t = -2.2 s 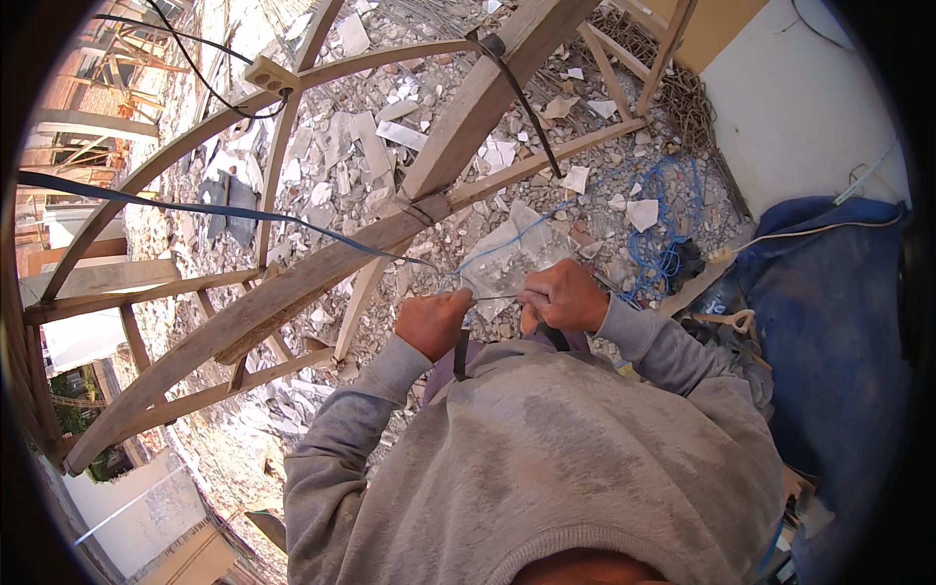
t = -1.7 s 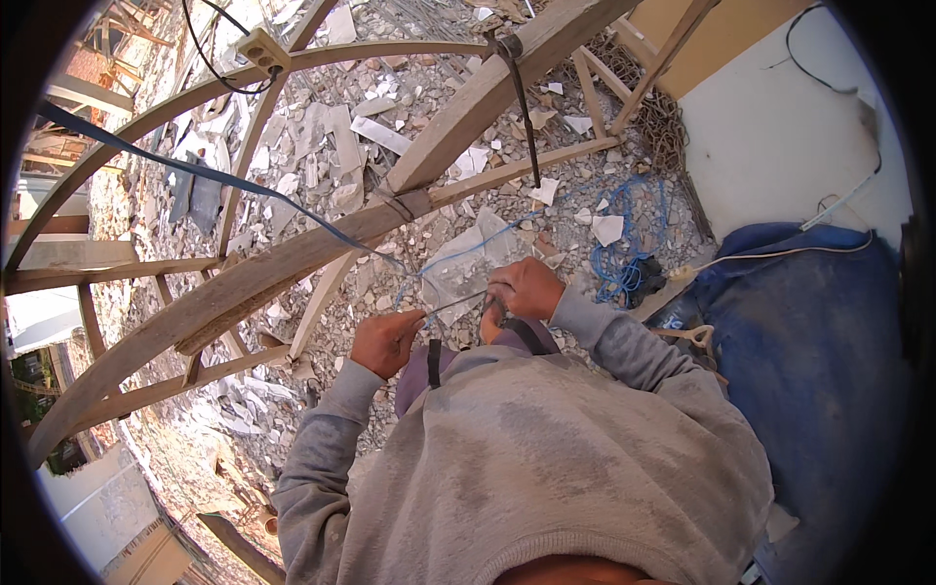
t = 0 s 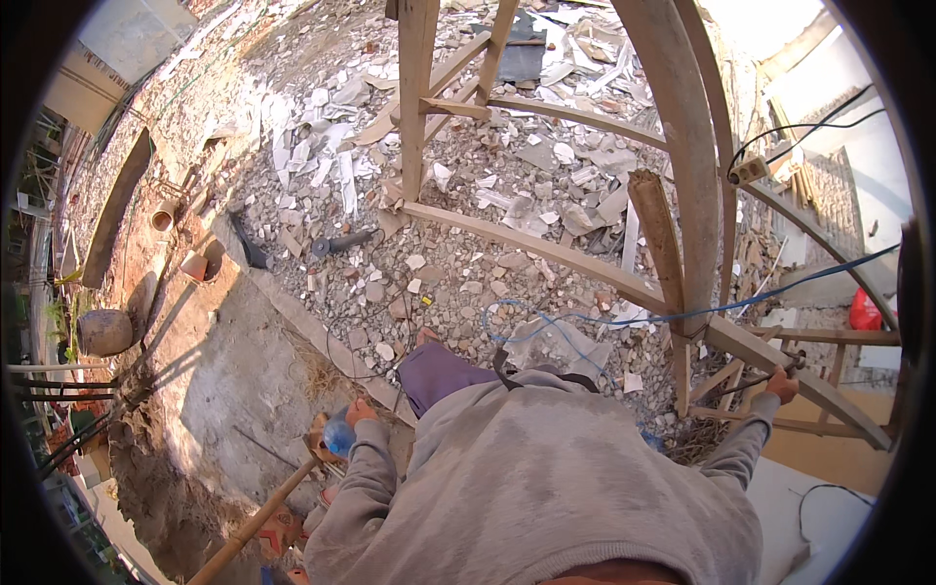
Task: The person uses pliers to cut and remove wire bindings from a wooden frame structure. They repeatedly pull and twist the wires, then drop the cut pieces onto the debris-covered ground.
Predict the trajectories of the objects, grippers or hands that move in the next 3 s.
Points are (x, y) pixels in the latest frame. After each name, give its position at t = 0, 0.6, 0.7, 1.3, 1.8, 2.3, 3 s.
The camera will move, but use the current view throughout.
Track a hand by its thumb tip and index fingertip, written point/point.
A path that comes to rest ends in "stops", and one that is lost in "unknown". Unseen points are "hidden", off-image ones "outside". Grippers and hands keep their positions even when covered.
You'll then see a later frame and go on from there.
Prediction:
long-handled steel pincer pliers: (768, 376) (805, 325) (697, 285) (330, 174) (216, 216) (190, 275) hidden
piece of tie wire: (355, 386) (310, 345) (312, 350) (275, 254) (248, 141) (239, 160) hidden
left hand: (357, 396)/(358, 395) (306, 362)/(306, 355) (321, 369)/(316, 360) (352, 228)/(303, 201) (220, 200)/(225, 204) (170, 252)/(173, 251) (229, 343)/(228, 354)
right hand: (784, 362)/(790, 370) (854, 328)/(846, 272) (709, 251)/(699, 195) (308, 167)/(304, 161) (249, 143)/(250, 143) (236, 163)/(241, 161) (268, 192)/(269, 193)

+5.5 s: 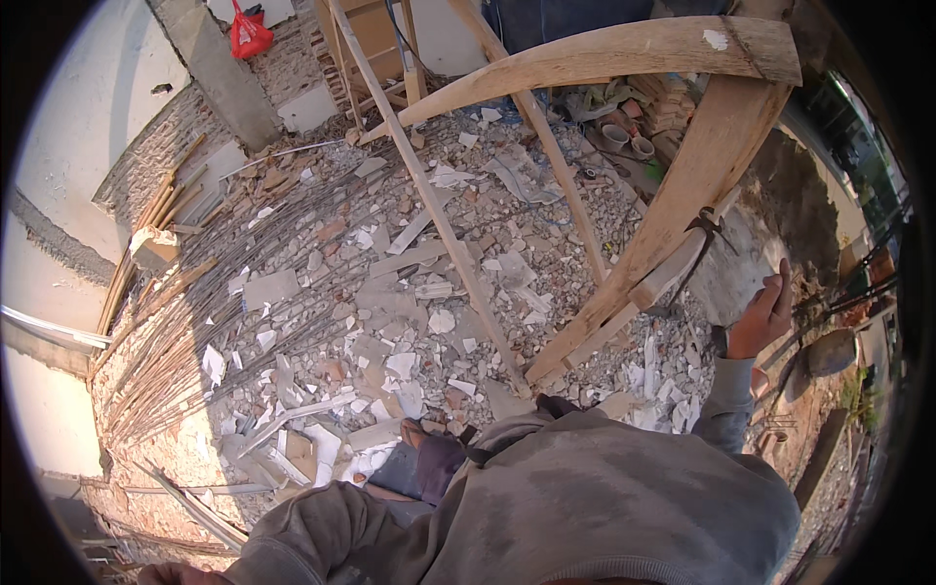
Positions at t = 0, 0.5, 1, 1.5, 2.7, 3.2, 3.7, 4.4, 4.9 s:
piece of tie wire: hidden (328, 311) (371, 264) hidden (404, 153) (406, 163) (427, 197) (496, 316) (503, 522)
right hand: (772, 276)/(779, 259) (482, 343)/(465, 317) (390, 295)/(398, 294) (403, 292)/(402, 296) (399, 167)/(399, 167) (402, 194)/(407, 198) (369, 304)/(392, 315) (480, 340)/(499, 330) (521, 457)/(531, 455)

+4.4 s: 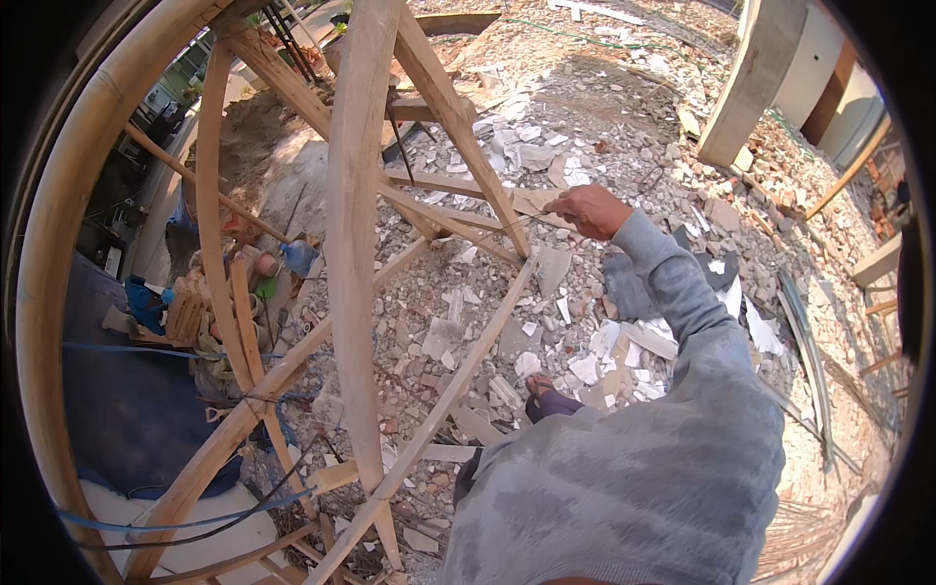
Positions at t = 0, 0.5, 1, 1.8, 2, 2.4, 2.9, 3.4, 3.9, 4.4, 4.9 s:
piece of tie wire: (538, 218) (640, 139) (503, 136) (470, 206) (470, 210) (492, 208) (485, 212) (528, 215) (483, 410) (419, 446) (370, 470)
left hand: (308, 567)/outside (466, 405)/(453, 383) (424, 252)/(382, 244) (451, 216)/(417, 206) (475, 229)/(461, 224) (494, 249)/(492, 249) (506, 257)/(495, 252) (477, 339)/(463, 318) (455, 441)/(466, 430) (330, 454)/(318, 437) (334, 463)/(322, 445)
right hand: (563, 213)/(547, 208) (600, 162)/(593, 161) (537, 137)/(523, 133) (491, 180)/(478, 187) (487, 190)/(475, 197) (500, 192)/(497, 194) (497, 204)/(493, 208) (515, 224)/(523, 214) (522, 406)/(511, 401) (535, 454)/(533, 449) (426, 483)/(419, 482)

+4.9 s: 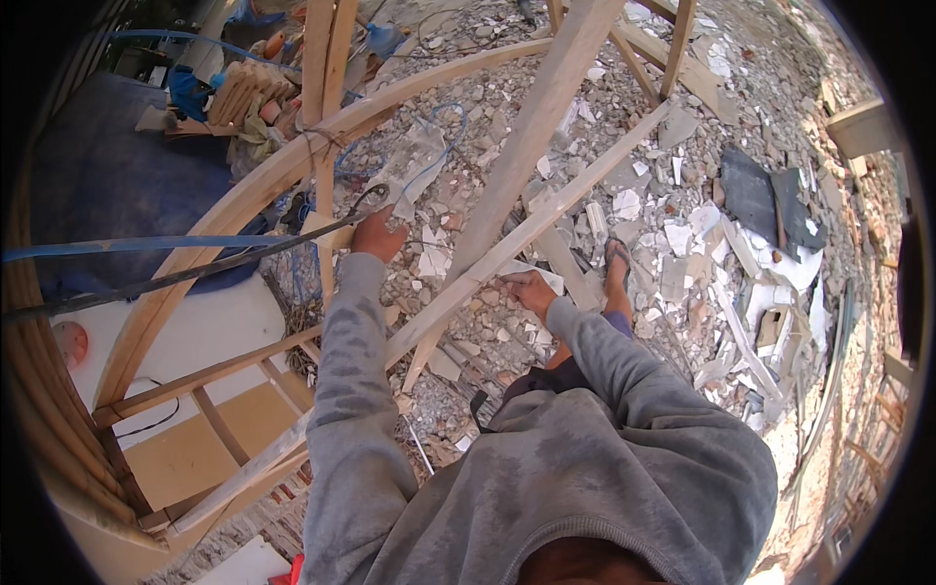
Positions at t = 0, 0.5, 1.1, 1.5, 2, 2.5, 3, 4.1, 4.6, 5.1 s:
piece of tie wire: (446, 252) (476, 279) (502, 277) (514, 283) (518, 250) (504, 225) (496, 248) (461, 278) (467, 283) (467, 283)
left hand: (404, 231)/(392, 206) (457, 285)/(462, 286) (494, 295)/(486, 283) (503, 262)/(501, 259) (500, 270)/(503, 261) (493, 262)/(494, 260) (492, 267)/(488, 264) (483, 304)/(472, 282) (547, 369)/(536, 364) (491, 329)/(488, 328)
right hand: (508, 287)/(497, 284) (494, 284)/(489, 290) (512, 288)/(505, 293) (511, 297)/(503, 297) (511, 269)/(515, 273) (509, 255)/(516, 246) (517, 278)/(511, 254) outside outside outside

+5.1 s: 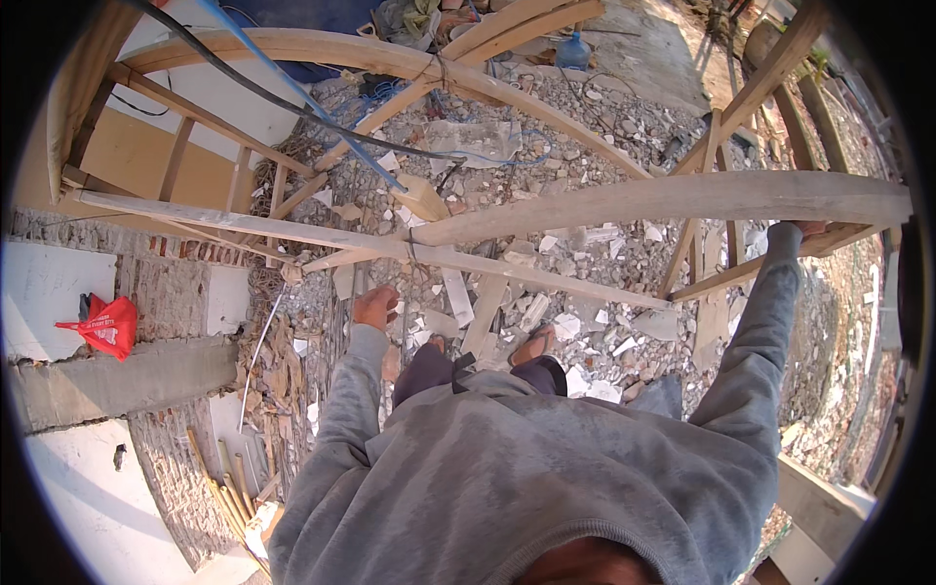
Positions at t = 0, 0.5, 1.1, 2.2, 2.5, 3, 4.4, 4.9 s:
long-handled steel pincer pliers: (765, 249) (696, 394) (432, 359) (453, 324) (446, 329) (441, 312) (456, 299) (450, 299)
piece of tie wire: (411, 250) (436, 243) (399, 247) (405, 253) (417, 251) (424, 249) hidden (421, 243)
left hand: (391, 290)/(391, 288) (443, 266)/(442, 268) (415, 359)/(468, 352) (476, 312)/(480, 306) (466, 325)/(474, 322) (462, 298)/(470, 310) (473, 272)/(460, 293) (469, 271)/(460, 291)
right hand: (797, 175)/(802, 188) (746, 394)/(762, 385) (423, 371)/(434, 363) (460, 373)/(471, 361) (448, 377)/(456, 378) (438, 363)/(448, 360) (463, 346)/(472, 342) (458, 346)/(466, 341)

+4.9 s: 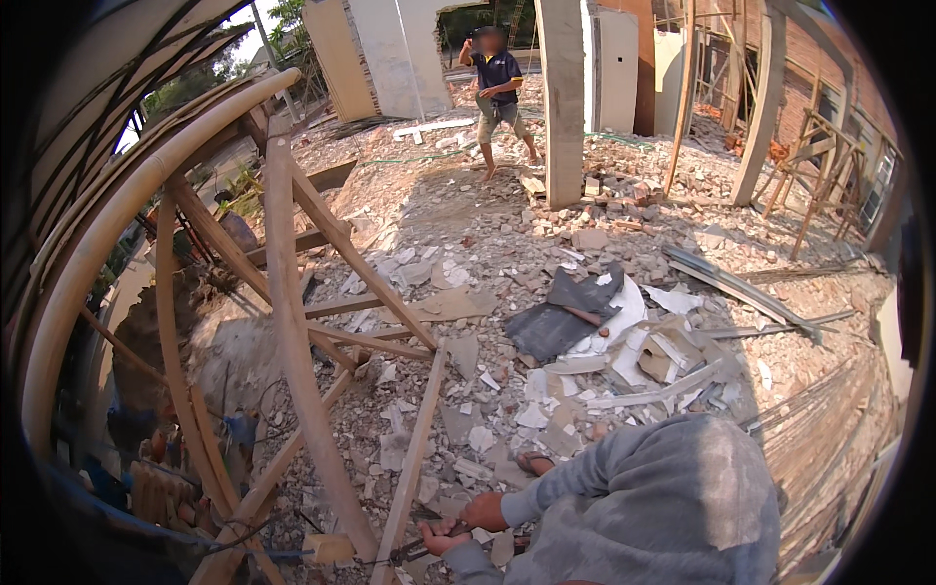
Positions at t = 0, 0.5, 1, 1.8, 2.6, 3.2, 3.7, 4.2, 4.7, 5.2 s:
long-handled steel pincer pliers: (436, 538) (432, 539) (435, 539) (432, 536) (438, 537) (445, 537) (443, 535) (454, 534) (455, 543) (439, 545)
wooden plastering trowel: hidden hidden hidden hidden hidden (161, 122) (161, 122) (153, 134) (289, 75) (442, 183)
left hand: (412, 525)/(431, 532) (411, 523)/(428, 528) (413, 523)/(425, 524) (413, 522)/(423, 523) (418, 520)/(427, 523) (425, 521)/(430, 525) (416, 526)/(423, 532) (428, 526)/(433, 529) (433, 536)/(444, 540) (415, 539)/(426, 544)
right hand: (476, 526)/(470, 520) (479, 523)/(469, 520) (481, 523)/(467, 521) (478, 521)/(472, 516) (479, 519)/(474, 514) (472, 517)/(454, 499) (256, 228)/(250, 227) (173, 116)/(168, 105) (298, 73)/(299, 73) (452, 189)/(449, 191)

